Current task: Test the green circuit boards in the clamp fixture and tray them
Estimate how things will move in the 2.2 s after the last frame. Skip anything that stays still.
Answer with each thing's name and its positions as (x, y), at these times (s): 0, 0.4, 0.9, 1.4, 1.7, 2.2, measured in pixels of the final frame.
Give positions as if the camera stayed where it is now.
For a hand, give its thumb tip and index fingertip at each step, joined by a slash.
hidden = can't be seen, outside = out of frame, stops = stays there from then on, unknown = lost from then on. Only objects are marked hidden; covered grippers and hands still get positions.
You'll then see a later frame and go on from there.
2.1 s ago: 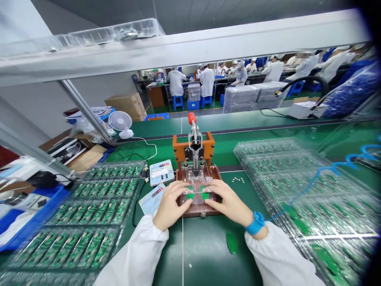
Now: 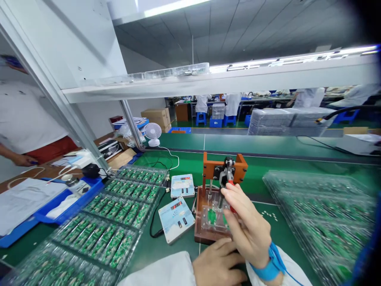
left hand: outside/(243, 278) (214, 248)/(207, 253) (188, 224)/(187, 191) unknown

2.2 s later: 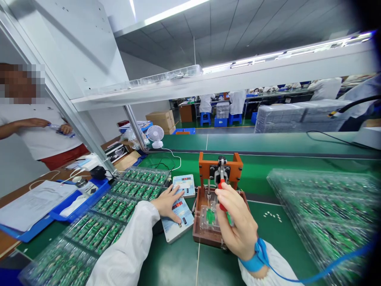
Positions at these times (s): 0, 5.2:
red-handled clamp lever: (223, 195) (229, 200)
right hand: (220, 207)/(218, 196) (226, 204)/(217, 186)

